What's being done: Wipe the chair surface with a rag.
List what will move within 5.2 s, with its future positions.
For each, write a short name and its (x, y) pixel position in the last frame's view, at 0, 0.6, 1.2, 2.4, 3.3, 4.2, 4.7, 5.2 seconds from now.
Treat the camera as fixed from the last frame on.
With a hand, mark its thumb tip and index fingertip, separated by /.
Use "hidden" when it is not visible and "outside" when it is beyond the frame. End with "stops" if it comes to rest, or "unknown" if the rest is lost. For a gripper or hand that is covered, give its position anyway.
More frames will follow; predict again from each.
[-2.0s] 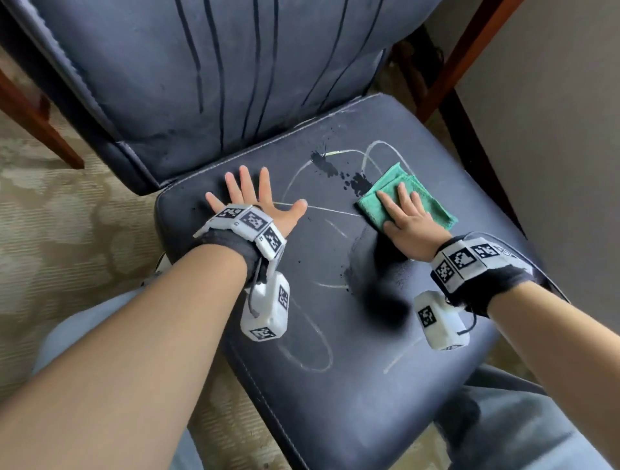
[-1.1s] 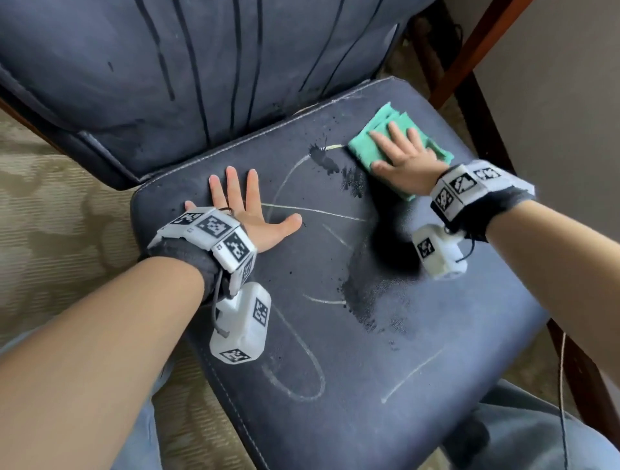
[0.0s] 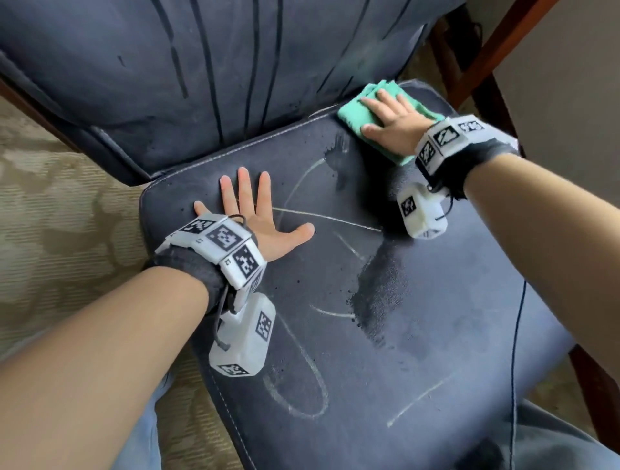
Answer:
green rag: (387, 118) (414, 123) (367, 118) (385, 236) (444, 121) (475, 216) (497, 209) (475, 275)
right hand: (362, 128)/(363, 99) (391, 130)/(390, 107) (346, 123)/(343, 95) (380, 272)/(356, 225) (425, 115)/(441, 91) (445, 229)/(445, 193) (470, 208)/(486, 185) (441, 283)/(455, 238)

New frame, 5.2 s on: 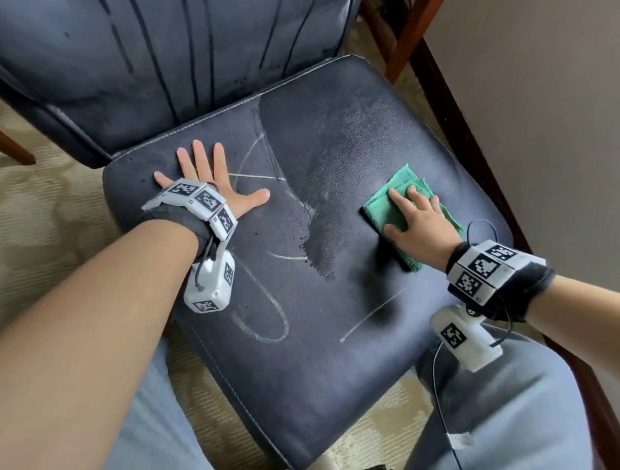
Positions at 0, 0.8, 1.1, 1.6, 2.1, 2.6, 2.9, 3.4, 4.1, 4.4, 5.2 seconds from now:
green rag: (410, 213) (443, 172) (403, 219) (362, 170) (299, 109) (290, 161) (317, 217) (297, 200) (255, 129) (280, 176) (271, 153)
left hand: (269, 192)/(217, 146) (268, 197)/(210, 157) (270, 194)/(213, 154) (271, 194)/(213, 152) (268, 195)/(212, 150) (264, 194)/(214, 152) (234, 188)/(202, 150) (218, 194)/(173, 149) stops
right hand: (384, 224)/(391, 185) (423, 167)/(444, 145) (376, 229)/(390, 197) (344, 192)/(336, 158) (283, 117)/(280, 95) (290, 186)/(256, 161) (320, 248)/(284, 211) (299, 233)/(267, 189) (241, 153)/(220, 114) (277, 210)/(250, 170) (261, 180)/(238, 141)

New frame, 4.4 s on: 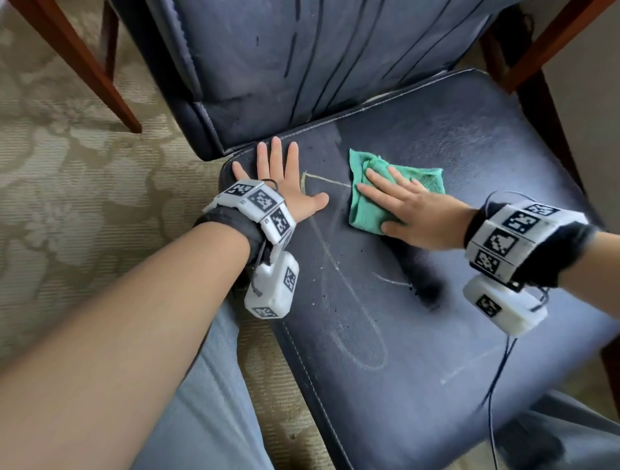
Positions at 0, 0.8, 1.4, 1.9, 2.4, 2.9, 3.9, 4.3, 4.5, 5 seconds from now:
green rag: (392, 191) (386, 165) (374, 188) (350, 137) (378, 245) (339, 185) (372, 256) (350, 197) (333, 152) (330, 151)
left hand: (325, 196)/(292, 144) (326, 195)/(293, 143) (329, 196)/(292, 141) (330, 196)/(288, 140) (297, 222)/(253, 158) (297, 224)/(256, 160) (297, 225)/(257, 161) (298, 222)/(256, 156) (298, 220)/(256, 155) (299, 237)/(259, 154)
right hand: (381, 225)/(362, 178) (369, 191)/(353, 147) (357, 215)/(343, 169) (332, 157)/(312, 122) (368, 284)/(344, 239) (323, 214)/(302, 170) (365, 286)/(338, 244) (338, 216)/(314, 180) (320, 171)/(299, 135) (314, 171)/(294, 133)

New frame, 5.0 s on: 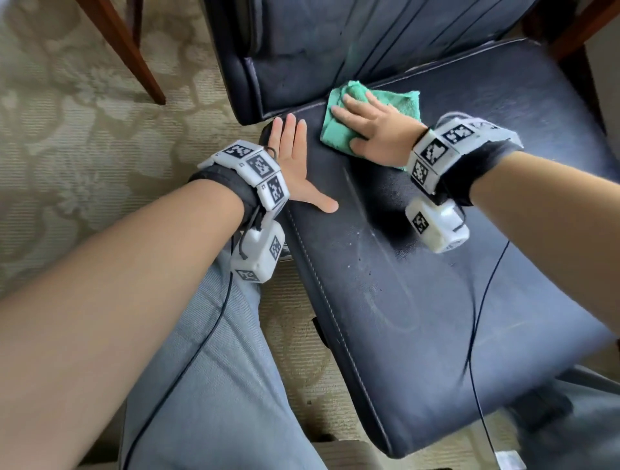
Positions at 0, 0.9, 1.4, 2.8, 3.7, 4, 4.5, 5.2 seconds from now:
green rag: (369, 121) (364, 181) (335, 124) (335, 188) (291, 138) (308, 171) (318, 141) (374, 229)
left hand: (335, 207)/(297, 122) (306, 222)/(288, 118) (308, 218)/(276, 120) (307, 218)/(254, 155) (285, 207)/(254, 139) (280, 203)/(258, 139) (280, 202)/(256, 139) (284, 201)/(258, 132)
right hand: (352, 142)/(333, 102) (348, 209)/(330, 166) (314, 154)/(302, 117) (336, 216)/(305, 191) (277, 169)/(251, 137) (297, 200)/(269, 179) (308, 165)/(290, 130) (369, 268)/(354, 216)

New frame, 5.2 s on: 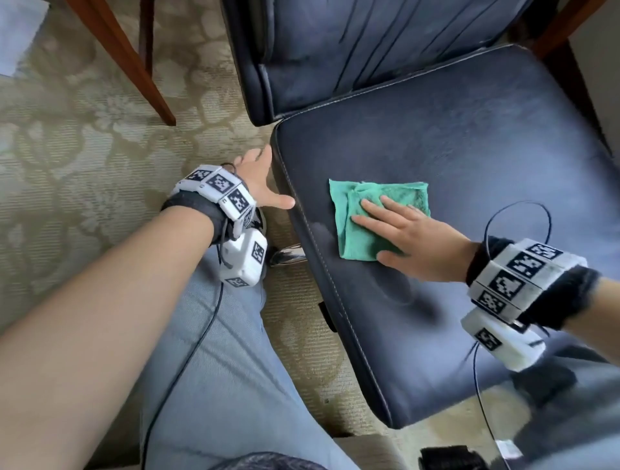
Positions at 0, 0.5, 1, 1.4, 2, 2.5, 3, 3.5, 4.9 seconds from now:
green rag: (376, 218) (324, 141) (358, 217) (431, 210) (417, 154) (376, 162) (388, 138) (410, 243) outside
left hand: (293, 201)/(266, 142) (297, 209)/(264, 146) (286, 207)/(264, 145) (319, 170)/(276, 120) (329, 170)/(278, 123) (327, 170)/(280, 127) (323, 165)/(281, 123) (319, 154)/(276, 131) (371, 184)/(321, 157)
right hand: (374, 253)/(357, 209) (307, 160)/(290, 132) (371, 251)/(334, 245) (423, 236)/(411, 193) (401, 176)/(388, 140) (363, 186)/(350, 148) (371, 163)/(355, 128) (408, 284)/(387, 257) (580, 237)/(610, 213)

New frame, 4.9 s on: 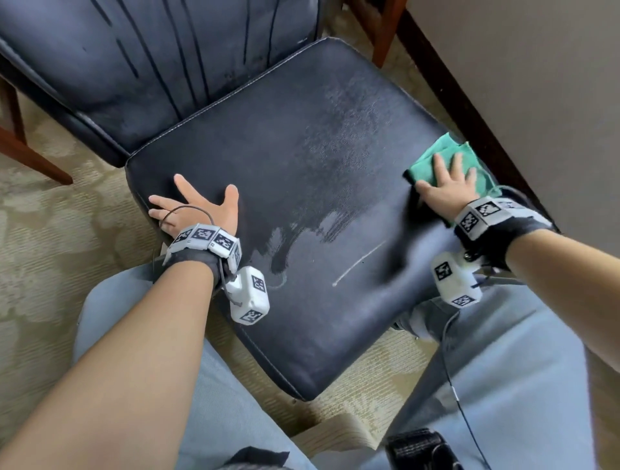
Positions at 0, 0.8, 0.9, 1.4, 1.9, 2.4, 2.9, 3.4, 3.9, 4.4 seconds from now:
green rag: (449, 172) (461, 155) (436, 161) (445, 150) (410, 160) (441, 148) (412, 232) (468, 171) (456, 199) (482, 170)
right hand: (415, 183)/(435, 157) (438, 156)/(444, 134) (410, 175)/(410, 146) (431, 147)/(446, 129) (381, 172)/(384, 145) (416, 150)/(436, 131) (383, 238)/(411, 212) (445, 175)/(467, 150) (433, 197)/(460, 182) (472, 164)/(487, 156)

